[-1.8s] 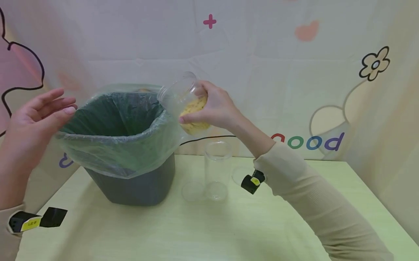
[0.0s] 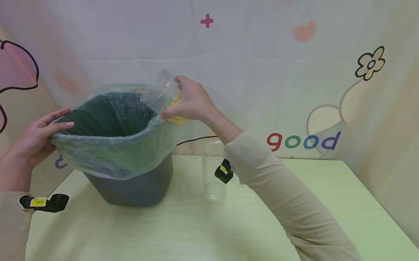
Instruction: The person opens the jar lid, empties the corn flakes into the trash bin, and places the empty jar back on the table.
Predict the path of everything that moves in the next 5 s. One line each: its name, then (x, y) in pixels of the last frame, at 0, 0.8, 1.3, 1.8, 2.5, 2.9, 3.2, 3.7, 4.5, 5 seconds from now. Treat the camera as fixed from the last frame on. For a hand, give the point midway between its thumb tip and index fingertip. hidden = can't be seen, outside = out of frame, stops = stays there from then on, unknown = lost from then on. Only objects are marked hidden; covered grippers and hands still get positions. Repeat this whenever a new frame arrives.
short wide clear plastic jar: (166, 98) (166, 97) (161, 95) (157, 95) (151, 96) (149, 96) (147, 97) stops
yellow corn flakes: (176, 111) (170, 108) (160, 107) (155, 108) (149, 109) (146, 111) (144, 112) (143, 114) stops
right hand: (173, 99) (170, 97) (166, 97) (161, 98) (157, 96) (157, 93) (155, 91) stops

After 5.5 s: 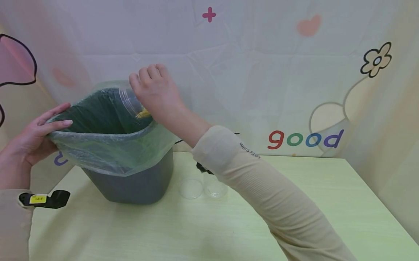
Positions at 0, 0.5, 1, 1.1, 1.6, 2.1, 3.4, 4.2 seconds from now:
short wide clear plastic jar: (143, 94) (142, 94) (142, 95) (142, 95) (142, 95) (141, 96) (140, 99) (138, 102)
yellow corn flakes: (143, 114) (140, 117) (145, 115) (145, 116) (145, 116) hidden (142, 128) hidden
right hand: (153, 92) (152, 92) (150, 89) (150, 89) (148, 88) (146, 88) (139, 91) (136, 96)

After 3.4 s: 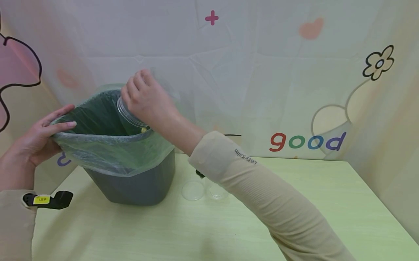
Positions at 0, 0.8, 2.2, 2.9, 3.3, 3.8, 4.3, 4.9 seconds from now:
short wide clear plastic jar: (143, 101) (141, 103) (140, 104) (143, 97) (138, 84) (143, 82) (143, 94) hidden
right hand: (142, 93) (139, 98) (136, 100) (149, 87) (144, 83) (147, 76) (146, 87) unknown

